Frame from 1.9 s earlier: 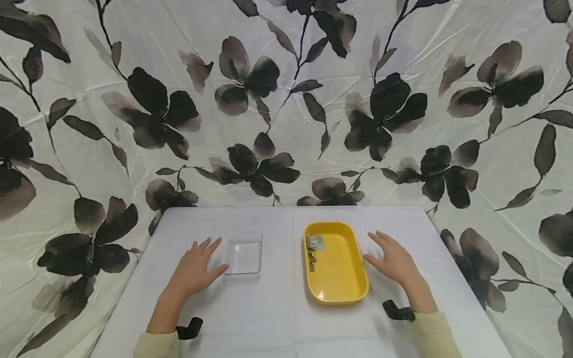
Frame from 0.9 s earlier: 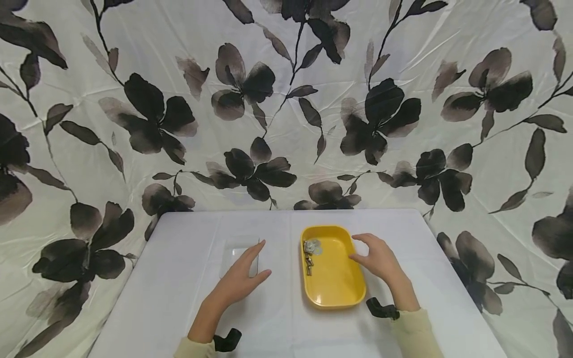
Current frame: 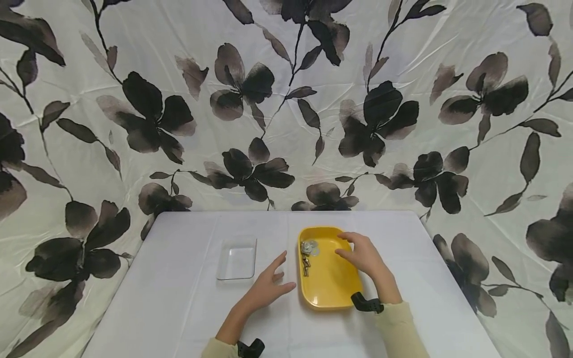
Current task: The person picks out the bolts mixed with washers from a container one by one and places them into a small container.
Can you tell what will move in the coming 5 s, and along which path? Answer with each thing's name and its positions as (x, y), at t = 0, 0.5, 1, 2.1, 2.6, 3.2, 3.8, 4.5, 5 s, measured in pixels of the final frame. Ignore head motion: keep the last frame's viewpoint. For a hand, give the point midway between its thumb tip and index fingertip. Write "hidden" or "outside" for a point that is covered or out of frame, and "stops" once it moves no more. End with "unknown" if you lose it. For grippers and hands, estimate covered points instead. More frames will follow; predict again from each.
small silver bolt: hidden hidden hidden hidden (307, 253) (308, 253) (310, 250) (308, 236) (295, 233)
left hand: (283, 264) (291, 273) (293, 275) (295, 275) (296, 276) (296, 277) (294, 275) (243, 255) (205, 253)
right hand: (327, 242) (320, 245) (311, 245) (298, 252) (299, 254) (299, 254) (300, 249) (301, 237) (289, 234)

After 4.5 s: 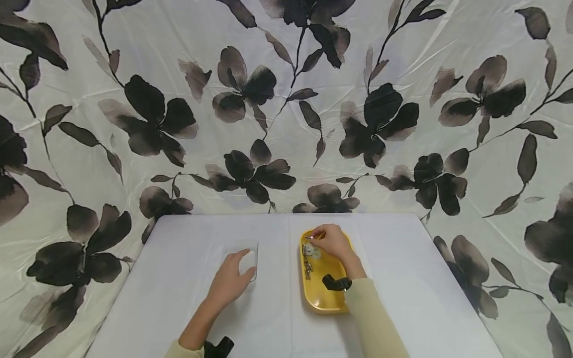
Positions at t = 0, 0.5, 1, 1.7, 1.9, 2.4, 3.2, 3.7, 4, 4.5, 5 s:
small silver bolt: (310, 238) (295, 236) (282, 235) (258, 242) (252, 247) (240, 255) (243, 246) (236, 262) stops
left hand: (245, 256) (207, 255) (205, 259) (211, 262) (212, 263) (214, 263) (216, 261) (216, 261) (216, 262) (216, 263) (209, 259)
right hand: (302, 238) (291, 236) (277, 236) (257, 241) (251, 242) (240, 248) (241, 248) (237, 248) (241, 248) (260, 241) (279, 236)

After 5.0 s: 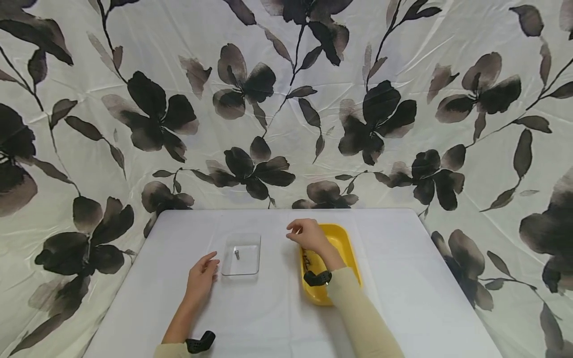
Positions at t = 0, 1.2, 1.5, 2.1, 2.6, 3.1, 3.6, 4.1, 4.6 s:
left hand: (209, 255) (274, 257) (284, 265) (292, 276) (294, 277) (296, 278) (295, 277) (295, 277) (296, 272)
right hand: (279, 232) (302, 237) (301, 239) (295, 243) (294, 245) (295, 247) stops

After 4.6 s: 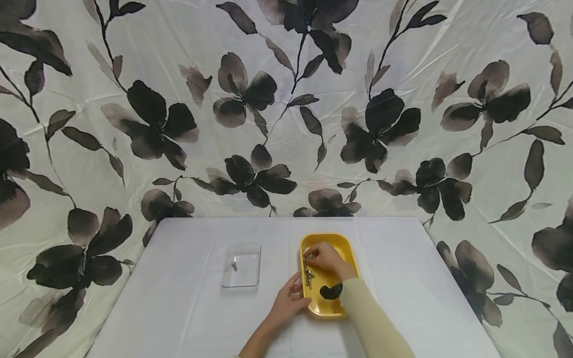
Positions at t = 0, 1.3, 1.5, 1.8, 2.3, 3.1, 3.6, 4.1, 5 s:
small silver bolt: (307, 257) (309, 256) (310, 252) (309, 249) (304, 243) (284, 243) (269, 243) (254, 245) (242, 251)
left hand: (297, 282) (282, 280) (267, 274) (246, 270) (218, 261) (216, 264) stops
right hand: (297, 258) (306, 254) (308, 250) (305, 247) (301, 242) (280, 241) (265, 242) (251, 243) (240, 247)

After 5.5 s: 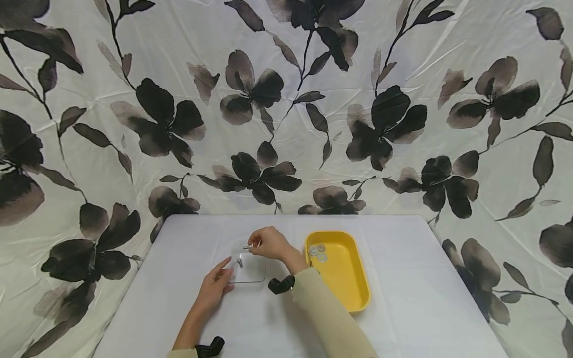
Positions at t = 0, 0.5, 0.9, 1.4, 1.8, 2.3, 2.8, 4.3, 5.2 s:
small silver bolt: (248, 247) (246, 264) stops
left hand: (225, 263) (225, 263) (225, 263) (224, 261) (228, 256) (263, 256) (288, 263) (303, 277) (303, 278)
right hand: (242, 247) (244, 245) (256, 244) (271, 238) (284, 235) (299, 239) (304, 247) (306, 260) (309, 256)

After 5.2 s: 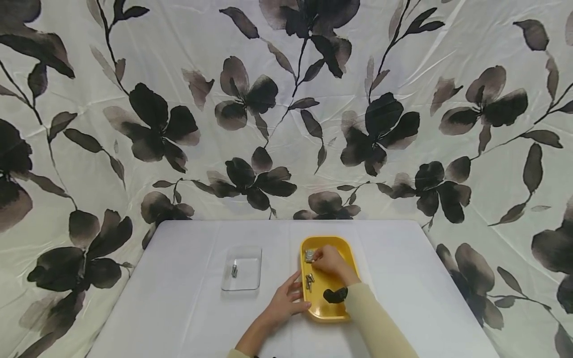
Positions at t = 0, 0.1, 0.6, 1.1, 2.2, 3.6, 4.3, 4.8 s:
small silver bolt: (312, 262) (313, 261) (312, 259) (311, 250) (283, 242) (256, 245) (244, 254) (249, 272)
left hand: (297, 284) (298, 284) (296, 281) (274, 271) (209, 258) (220, 266) stops
right hand: (304, 262) (303, 262) (304, 259) (303, 251) (278, 244) (252, 245) (239, 251) (237, 254)

